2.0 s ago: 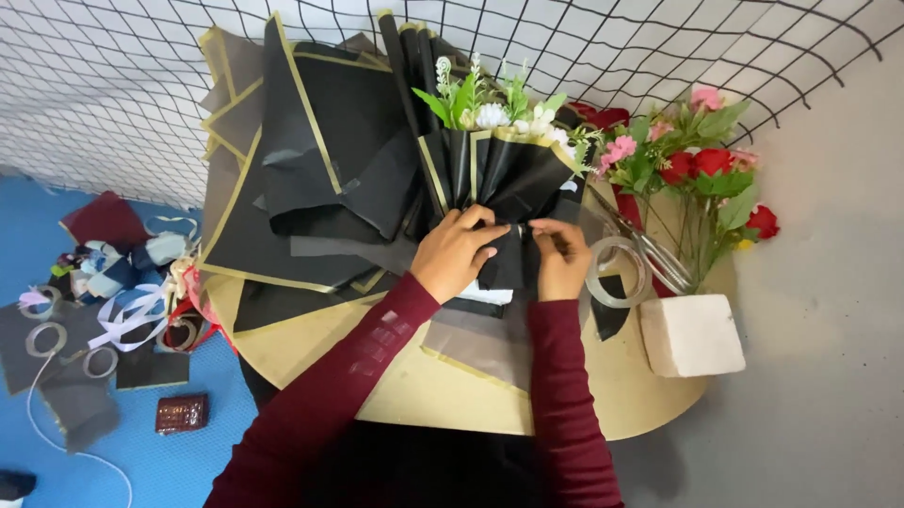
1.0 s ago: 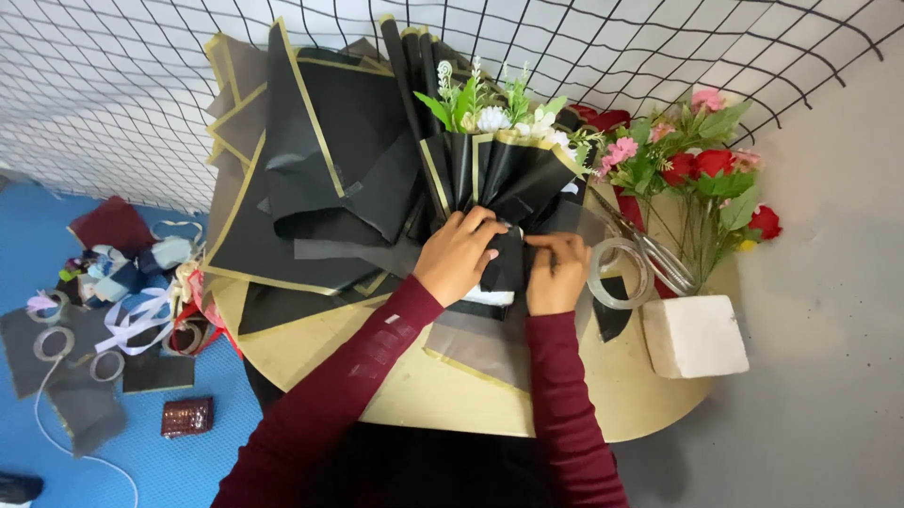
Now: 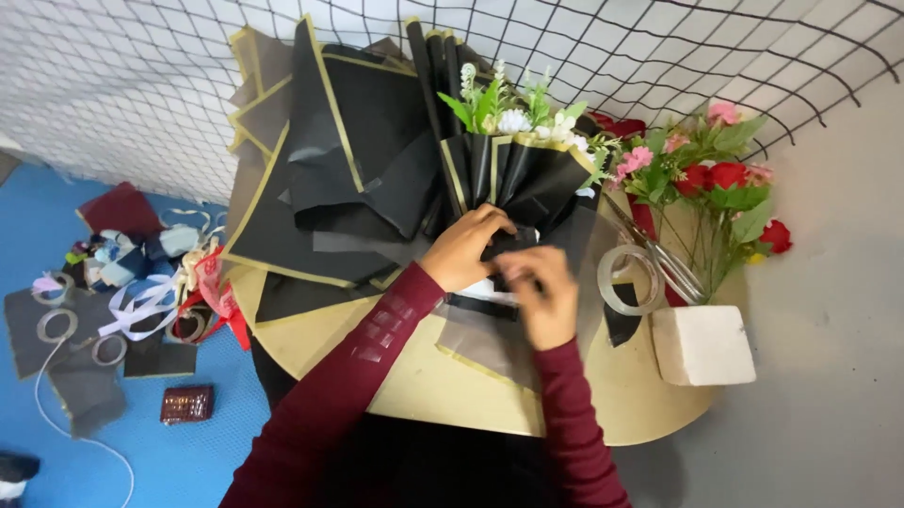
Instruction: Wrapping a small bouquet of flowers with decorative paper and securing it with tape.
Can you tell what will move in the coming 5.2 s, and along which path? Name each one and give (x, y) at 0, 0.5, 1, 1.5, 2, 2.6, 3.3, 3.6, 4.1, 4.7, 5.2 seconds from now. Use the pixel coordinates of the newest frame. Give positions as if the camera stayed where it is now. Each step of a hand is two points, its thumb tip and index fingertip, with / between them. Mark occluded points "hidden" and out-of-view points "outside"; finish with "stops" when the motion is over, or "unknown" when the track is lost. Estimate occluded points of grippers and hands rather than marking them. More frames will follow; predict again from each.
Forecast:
clear tape strip: hidden hidden (443, 298) (456, 295) (473, 314) (521, 255) (511, 260) (524, 259) (518, 263) (516, 259) (522, 264)
left hand: (501, 263)/(510, 233) (508, 273)/(510, 236) (505, 271)/(509, 239) (505, 268)/(508, 238) (503, 270)/(508, 239) (498, 283)/(511, 236) (499, 281)/(503, 262) (502, 280)/(504, 263) (502, 269)/(500, 258) (503, 263)/(499, 258) (505, 261)/(512, 259)
right hand: (511, 271)/(503, 269) (450, 302)/(437, 302) (450, 300)/(443, 305) (457, 304)/(460, 298) (476, 318)/(477, 318) (530, 254)/(532, 261) (519, 257)/(538, 262) (543, 256)/(571, 258) (527, 264)/(559, 255) (521, 258)/(557, 246) (421, 291)/(408, 274)

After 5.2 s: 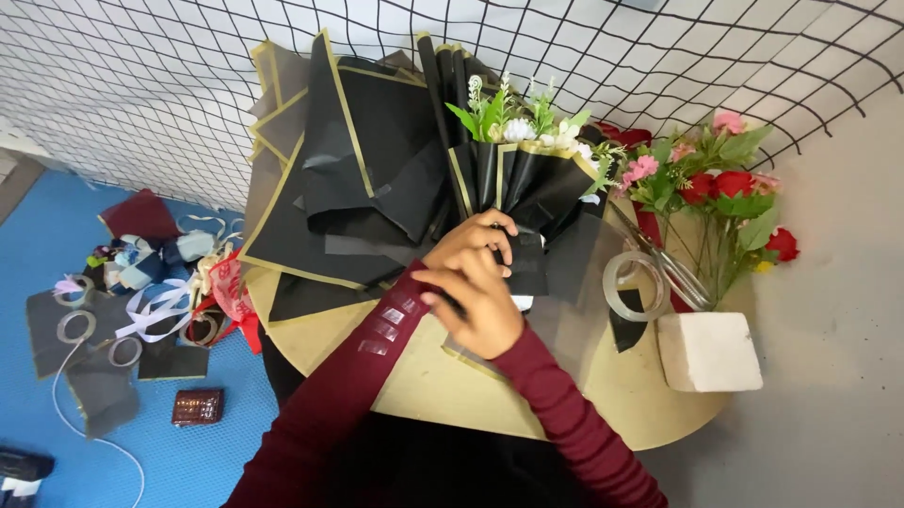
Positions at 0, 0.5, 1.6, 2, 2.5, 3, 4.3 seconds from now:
clear tape strip: (408, 305) (550, 262) (542, 266) (540, 276) (526, 281) (542, 278) (546, 274)
left hand: (509, 264)/(515, 262) (507, 281)/(504, 263) stops
right hand: (426, 291)/(414, 274) (558, 259)/(559, 251) (538, 276)/(546, 270) (542, 278)/(548, 277) (518, 290)/(541, 272) (555, 282)/(560, 271) (555, 274)/(569, 273)

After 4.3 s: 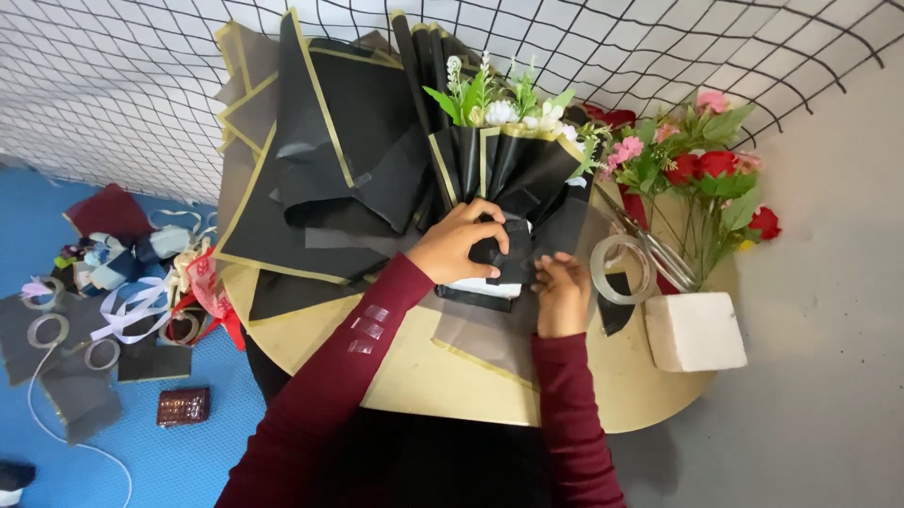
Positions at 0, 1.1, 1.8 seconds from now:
left hand: (496, 275)/(499, 252) (496, 275)/(501, 253) (495, 273)/(517, 257)
right hand: (543, 261)/(557, 259) (540, 255)/(573, 243) (531, 264)/(558, 250)

